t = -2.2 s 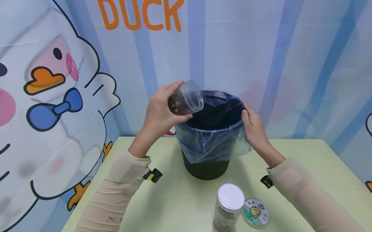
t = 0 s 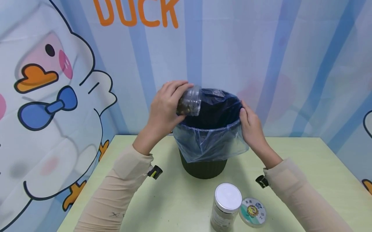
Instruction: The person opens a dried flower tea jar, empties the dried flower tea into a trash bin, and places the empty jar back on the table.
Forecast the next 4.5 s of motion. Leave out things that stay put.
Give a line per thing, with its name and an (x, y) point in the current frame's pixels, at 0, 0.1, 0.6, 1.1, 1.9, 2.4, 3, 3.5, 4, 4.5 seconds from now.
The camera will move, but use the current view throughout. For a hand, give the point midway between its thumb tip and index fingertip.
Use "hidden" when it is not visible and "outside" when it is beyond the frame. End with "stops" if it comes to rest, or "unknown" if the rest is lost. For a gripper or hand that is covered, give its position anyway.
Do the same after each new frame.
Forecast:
short clear plastic jar: (188, 101) (188, 101) (190, 102) (192, 103) (192, 102) (195, 102) (196, 103) (197, 103) (197, 104) (199, 105)
left hand: (189, 101) (189, 101) (190, 102) (190, 103) (191, 101) (193, 95) (195, 97) (195, 97) (196, 97) (199, 100)

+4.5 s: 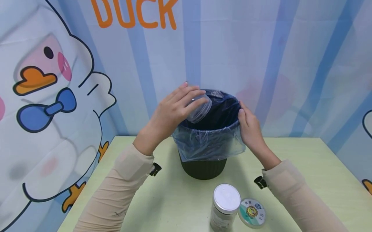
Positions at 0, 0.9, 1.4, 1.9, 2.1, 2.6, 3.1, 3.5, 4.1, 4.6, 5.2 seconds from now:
short clear plastic jar: (197, 106) (201, 109) (198, 108) (197, 106) (195, 105) (189, 101) (185, 98) (178, 96) (170, 96) (161, 100) (154, 113)
left hand: (197, 101) (204, 105) (198, 103) (196, 101) (193, 99) (188, 100) (184, 99) (179, 98) (171, 98) (161, 101) (154, 113)
right hand: (235, 106) (235, 106) (235, 106) (234, 105) (234, 105) (237, 106) (239, 107) (241, 108) (243, 110) (246, 113) (248, 121)

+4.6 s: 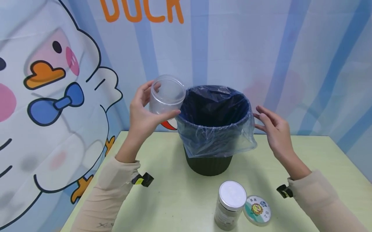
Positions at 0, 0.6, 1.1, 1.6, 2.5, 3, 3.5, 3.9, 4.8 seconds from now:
short clear plastic jar: (167, 96) (160, 109) (161, 122) (162, 132) (165, 143) (168, 149) (170, 154) (171, 160) (178, 170)
left hand: (167, 97) (161, 109) (162, 121) (163, 130) (166, 139) (169, 145) (171, 150) (172, 155) (178, 165)
right hand: (253, 111) (255, 118) (257, 124) (256, 128) (255, 136) (255, 141) (255, 144) (254, 148) (251, 158)

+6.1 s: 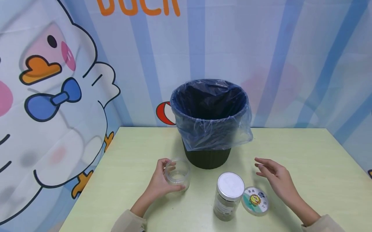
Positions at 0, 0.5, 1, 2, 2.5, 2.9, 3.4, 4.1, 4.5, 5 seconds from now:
left hand: (178, 169) (178, 171) (178, 171) (177, 167) (178, 165) (183, 168) (191, 170) (205, 181) (210, 184) (214, 187)
right hand: (251, 159) (251, 160) (251, 160) (252, 158) (255, 159) (258, 160) (256, 163) (247, 169) (240, 171) (231, 173)

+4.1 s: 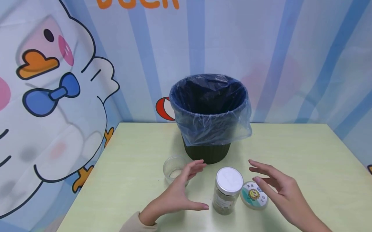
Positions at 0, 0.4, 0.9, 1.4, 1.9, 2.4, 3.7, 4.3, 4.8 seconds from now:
left hand: (204, 177) (209, 180) (213, 183) (220, 184) (224, 187) stops
right hand: (246, 165) (239, 167) (230, 169) (223, 171) (218, 176) (217, 176) (217, 176) (218, 176) (220, 174)

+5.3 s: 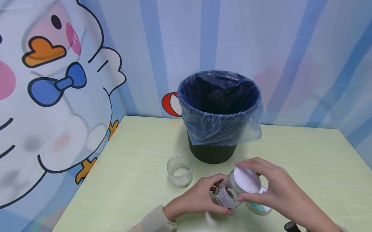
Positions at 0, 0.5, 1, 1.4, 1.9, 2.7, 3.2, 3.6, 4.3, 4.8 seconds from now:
tall flower tea jar with floral label and silver lid: (235, 188) (233, 186) (230, 183) (225, 180) (219, 177) (215, 172) (214, 172) (214, 170) stops
left hand: (229, 191) (226, 188) (221, 183) (217, 180) (209, 177) (206, 172) (205, 174) (206, 171) (205, 168) (204, 168)
right hand: (232, 176) (234, 175) (236, 171) (236, 168) (234, 168) (230, 166) (229, 170) (230, 168) (230, 159) (232, 152)

